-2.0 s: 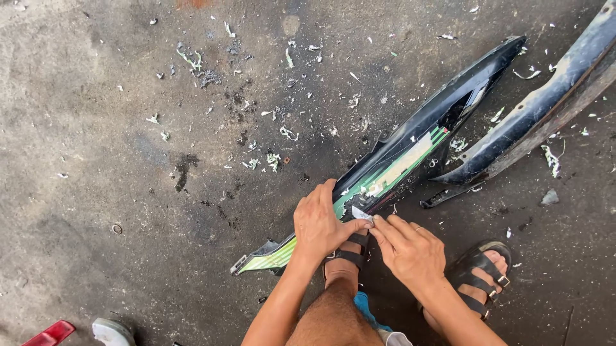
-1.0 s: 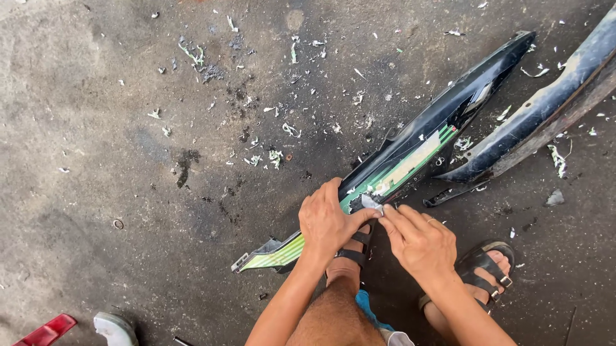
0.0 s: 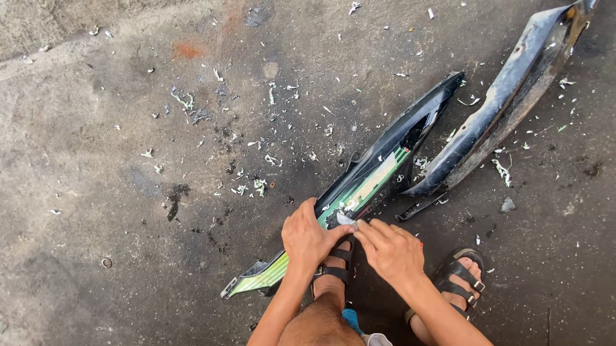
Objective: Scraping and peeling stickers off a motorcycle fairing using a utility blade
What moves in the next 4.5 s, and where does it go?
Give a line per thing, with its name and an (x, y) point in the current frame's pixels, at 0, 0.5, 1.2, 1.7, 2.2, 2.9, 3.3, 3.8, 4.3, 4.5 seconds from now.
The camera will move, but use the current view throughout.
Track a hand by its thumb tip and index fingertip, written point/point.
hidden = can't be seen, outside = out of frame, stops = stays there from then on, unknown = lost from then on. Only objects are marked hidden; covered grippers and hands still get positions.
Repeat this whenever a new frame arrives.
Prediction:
red utility knife: (356, 225) (358, 223) (363, 224) (361, 232) (363, 226) (366, 223) (375, 194) (407, 237) (397, 243) (397, 241)
left hand: (355, 227)/(312, 203) (358, 226)/(313, 212) (361, 226)/(316, 216) (360, 234)/(319, 208) (361, 229)/(319, 212) (362, 231)/(319, 205) (363, 225)/(322, 210) (353, 226)/(354, 199) (330, 180)/(334, 194) (335, 206)/(326, 186)
right hand: (360, 232)/(361, 221) (362, 231)/(363, 221) (367, 232)/(367, 221) (365, 239)/(367, 229) (368, 233)/(369, 224) (365, 230)/(367, 223) (376, 201)/(379, 197) (409, 218)/(397, 217) (395, 223)/(386, 220) (394, 223)/(387, 220)

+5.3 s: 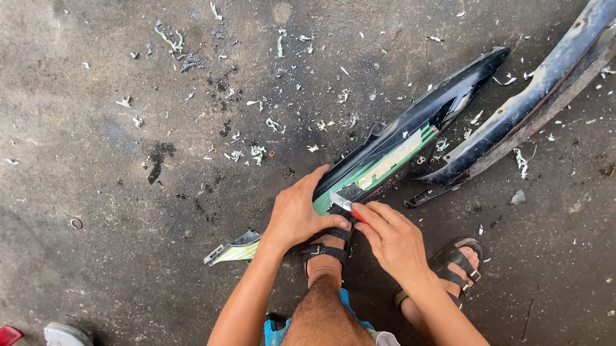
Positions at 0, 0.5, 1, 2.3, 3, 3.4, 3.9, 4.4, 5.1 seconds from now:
red utility knife: (356, 210) (350, 213) (356, 208) (354, 215) (369, 198) (362, 208) (360, 201) (363, 196) (357, 199)
left hand: (348, 227)/(325, 167) (344, 219)/(328, 174) (350, 213)/(329, 177) (347, 223)/(338, 181) (367, 201)/(320, 200) (356, 215)/(334, 169) (350, 202)/(338, 166) (357, 200)/(332, 173) (355, 207)/(330, 172)
right hand: (359, 225)/(353, 207) (353, 221)/(346, 214) (359, 219)/(355, 210) (362, 226)/(358, 213) (376, 208)/(374, 196) (367, 219)/(365, 207) (366, 210)/(363, 204) (369, 206)/(365, 198) (360, 211)/(358, 202)

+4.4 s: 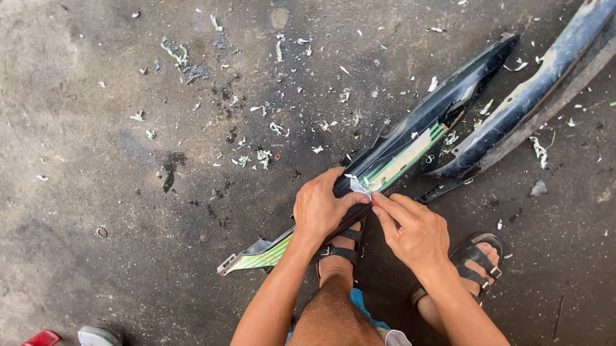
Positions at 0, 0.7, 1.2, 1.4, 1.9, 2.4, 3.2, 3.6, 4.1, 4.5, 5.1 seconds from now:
left hand: (366, 202)/(341, 175) (365, 209)/(339, 173) (366, 212)/(338, 171) (370, 205)/(335, 175) (371, 213)/(338, 163) (380, 203)/(336, 170) (372, 206)/(339, 151) (375, 202)/(334, 160) (369, 212)/(334, 158) (369, 210)/(340, 158) (366, 210)/(338, 162)
right hand: (379, 208)/(375, 200) (370, 213)/(368, 203) (368, 217)/(365, 208) (373, 209)/(372, 199) (373, 217)/(372, 206) (384, 206)/(383, 198) (378, 207)/(375, 200) (378, 205)/(376, 197) (372, 214)/(370, 205) stops

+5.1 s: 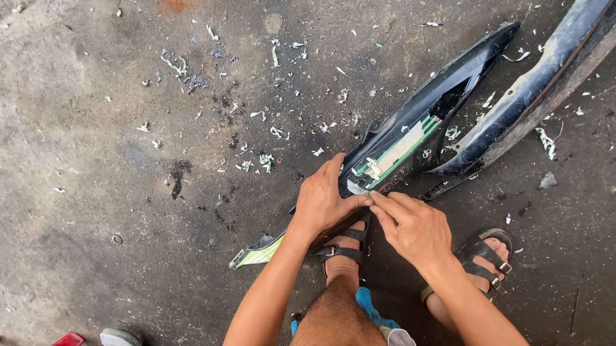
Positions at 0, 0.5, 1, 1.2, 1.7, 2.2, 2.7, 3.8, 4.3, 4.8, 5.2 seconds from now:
red utility knife: (371, 194) (380, 189) (381, 195) (389, 188) (385, 197) (389, 196) (384, 197) (381, 203) (386, 203) (391, 198) (389, 198)
left hand: (372, 203)/(342, 157) (379, 196)/(339, 157) (381, 205)/(340, 156) (387, 196)/(338, 157) (386, 209)/(341, 157) (395, 206)/(348, 150) (385, 208)/(349, 143) (380, 215)/(355, 145) (383, 212)/(355, 147) (385, 205)/(349, 147) (379, 205)/(344, 148)
right hand: (375, 206)/(372, 198) (381, 202)/(381, 193) (385, 209)/(384, 200) (391, 201)/(391, 193) (389, 210)/(387, 201) (390, 209)/(389, 199) (388, 211)/(385, 201) (385, 216)/(383, 207) (392, 215)/(388, 207) (396, 210)/(394, 201) (394, 209)/(391, 200)

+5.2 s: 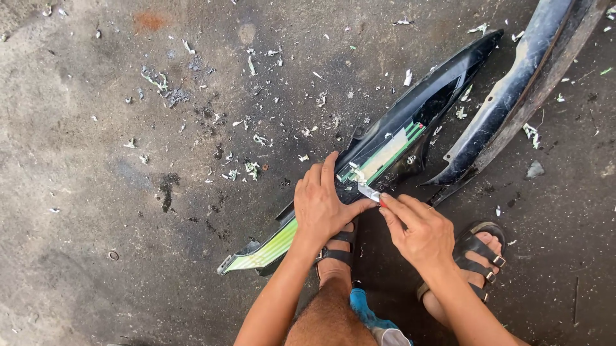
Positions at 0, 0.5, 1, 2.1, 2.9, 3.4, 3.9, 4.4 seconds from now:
black motorcycle fairing with green stickers: (375, 158) (380, 154) (366, 153) (362, 147) (362, 150) (360, 149) (358, 148) (354, 147)
red utility knife: (381, 199) (369, 210) (379, 201) (373, 176) (386, 174) (378, 173) (394, 171) (405, 151)
left hand: (372, 206)/(333, 151) (351, 218)/(328, 154) (347, 216)/(320, 158) (355, 187)/(348, 157) (320, 148)/(324, 145) (356, 182)/(336, 136) (332, 158)/(326, 140) (329, 158)/(323, 143)
right hand: (386, 209)/(383, 201) (373, 219)/(373, 211) (382, 208)/(381, 201) (362, 176)/(360, 171) (362, 167)/(364, 165) (368, 171)/(364, 168) (370, 172)/(373, 155) (384, 142)/(382, 150)

